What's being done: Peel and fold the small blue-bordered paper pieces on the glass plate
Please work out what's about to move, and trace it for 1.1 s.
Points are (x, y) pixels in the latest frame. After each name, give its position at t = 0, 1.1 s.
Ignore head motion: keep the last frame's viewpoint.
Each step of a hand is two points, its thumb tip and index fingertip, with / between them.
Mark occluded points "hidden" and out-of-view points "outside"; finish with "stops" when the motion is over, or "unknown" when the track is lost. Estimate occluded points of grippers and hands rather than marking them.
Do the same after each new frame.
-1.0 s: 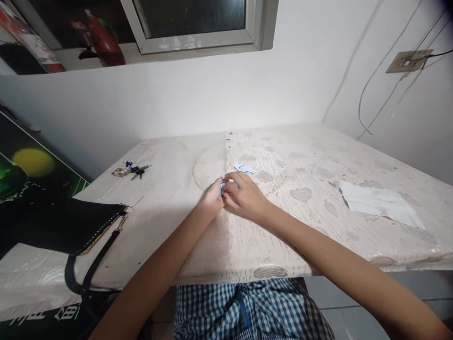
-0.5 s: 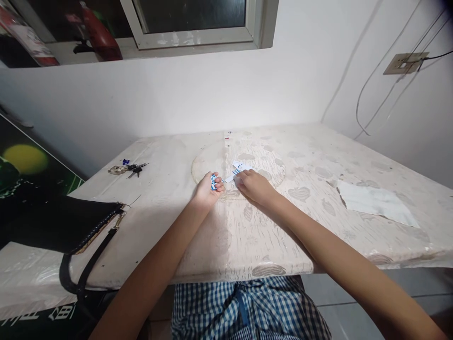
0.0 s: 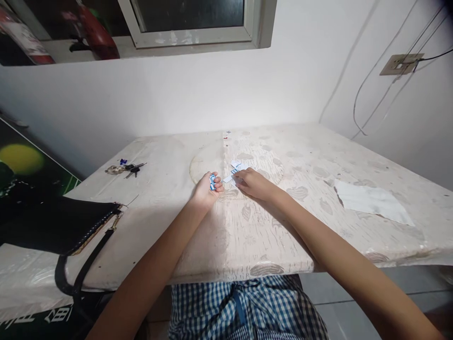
stack of blue-and-white paper pieces: (213, 183) (229, 189)
left hand: (215, 173)/(215, 174) (231, 176)/(235, 180)
right hand: (238, 183)/(234, 179) (229, 184)/(225, 182)

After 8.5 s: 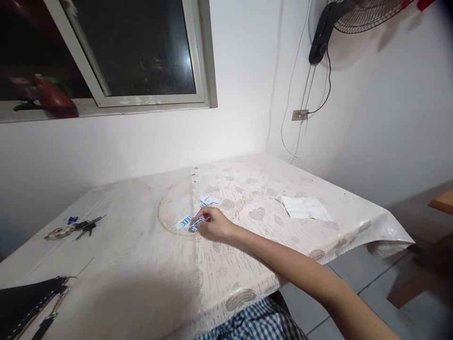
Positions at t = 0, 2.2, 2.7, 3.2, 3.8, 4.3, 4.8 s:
stack of blue-and-white paper pieces: (197, 224) (196, 227) (197, 228) (194, 224) (204, 218) (199, 221) (201, 222)
right hand: (198, 225)/(195, 222) (196, 228)/(194, 225) (197, 228)/(194, 227) (196, 223)/(194, 217) (205, 222)/(199, 211) (200, 229)/(192, 211) (201, 230)/(192, 218)

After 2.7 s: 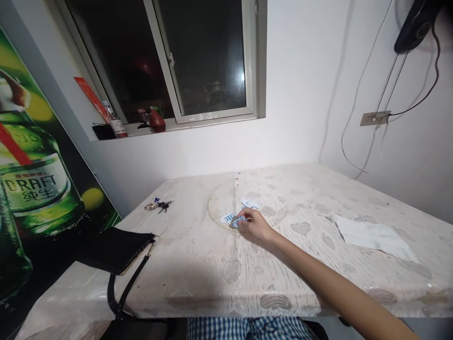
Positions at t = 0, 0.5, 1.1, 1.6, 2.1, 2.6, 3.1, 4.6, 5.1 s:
stack of blue-and-white paper pieces: (239, 221) (238, 217) (246, 213) (241, 215) (243, 216) (245, 215) (231, 210) (231, 208) (244, 220)
small blue-bordered paper piece: hidden hidden hidden hidden hidden hidden (247, 204) (246, 207) (245, 214)
right hand: (239, 221)/(237, 219) (239, 216)/(238, 211) (246, 217)/(242, 207) (241, 222)/(236, 205) (242, 223)/(235, 212) (245, 214)/(242, 204) (251, 209)/(245, 202) (249, 208)/(244, 205) (248, 211)/(242, 208)

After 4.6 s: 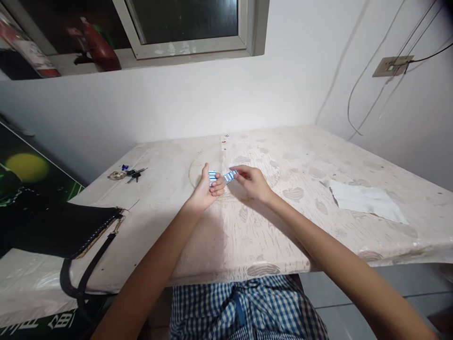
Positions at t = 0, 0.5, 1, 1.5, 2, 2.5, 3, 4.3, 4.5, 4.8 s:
stack of blue-and-white paper pieces: (212, 177) (228, 191) (230, 193) (200, 174) (196, 173) (204, 175) (219, 185) stops
left hand: (210, 163)/(217, 177) (226, 173)/(235, 188) (229, 175)/(234, 189) (196, 163)/(203, 171) (189, 161)/(196, 169) (204, 164)/(204, 172) (225, 176)/(225, 178) stops
right hand: (235, 176)/(229, 172) (234, 180)/(226, 177) (235, 186)/(226, 186) (236, 183)/(226, 178) (230, 191)/(224, 191) (235, 182)/(232, 183) (239, 168)/(235, 165) (248, 172)/(243, 167) (243, 176)/(238, 175) (249, 174)/(244, 175)

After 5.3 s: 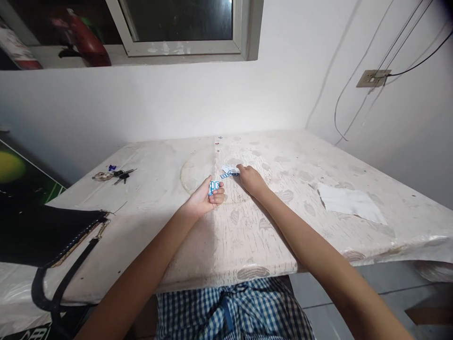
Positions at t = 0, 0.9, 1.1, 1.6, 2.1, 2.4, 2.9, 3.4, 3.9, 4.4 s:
stack of blue-and-white paper pieces: (214, 188) (220, 195) (221, 195) (221, 194) (217, 191) (217, 192) (216, 192) (220, 196) (219, 196) (212, 190)
small blue-bordered paper piece: (234, 172) (220, 188) hidden hidden hidden hidden hidden hidden hidden hidden
small blue-bordered paper piece: hidden hidden hidden hidden (228, 175) (229, 175) (229, 177) (221, 190) hidden hidden
left hand: (215, 177)/(219, 184) (226, 183)/(228, 189) (226, 184)/(226, 188) (227, 185)/(224, 192) (217, 180)/(221, 188) (217, 181)/(222, 188) (216, 180)/(222, 188) (224, 183)/(228, 189) (222, 182)/(222, 191) (212, 178)/(214, 186)
right hand: (242, 174)/(238, 171) (228, 187)/(219, 180) (227, 188)/(219, 186) (228, 188)/(220, 185) (237, 183)/(227, 180) (239, 182)/(230, 181) (234, 176)/(231, 173) (223, 188)/(222, 185) (221, 191)/(224, 190) (232, 182)/(226, 178)

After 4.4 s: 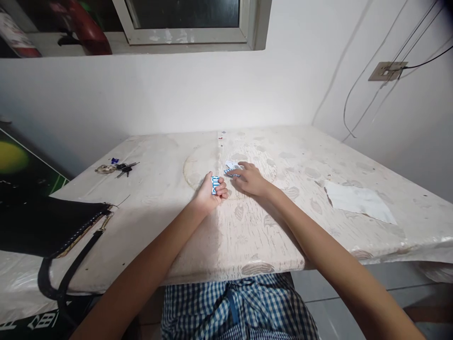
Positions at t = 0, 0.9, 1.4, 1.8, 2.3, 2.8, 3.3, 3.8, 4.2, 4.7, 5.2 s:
stack of blue-and-white paper pieces: (215, 185) (217, 185) (217, 186) (218, 188) (207, 180) (209, 182) (211, 182) (212, 183) (211, 182) (216, 186) hidden
small blue-bordered paper piece: hidden hidden hidden hidden (229, 170) (229, 170) (230, 172) (230, 172) (230, 171) (227, 170) (221, 177)
left hand: (215, 172)/(218, 181) (214, 174)/(220, 178) (213, 173)/(220, 176) (221, 176)/(222, 174) (206, 168)/(208, 170) (206, 167)/(211, 170) (204, 168)/(213, 170) (207, 170)/(212, 171) (207, 170)/(213, 171) (221, 179)/(220, 176) unknown
right hand: (236, 177)/(230, 173) (235, 174)/(222, 172) (229, 190)/(221, 192) (228, 194)/(225, 200) (241, 175)/(231, 172) (242, 177)/(233, 179) (239, 178)/(234, 172) (238, 178)/(236, 165) (239, 176)/(234, 165) (229, 175)/(227, 168) (224, 182)/(224, 174)

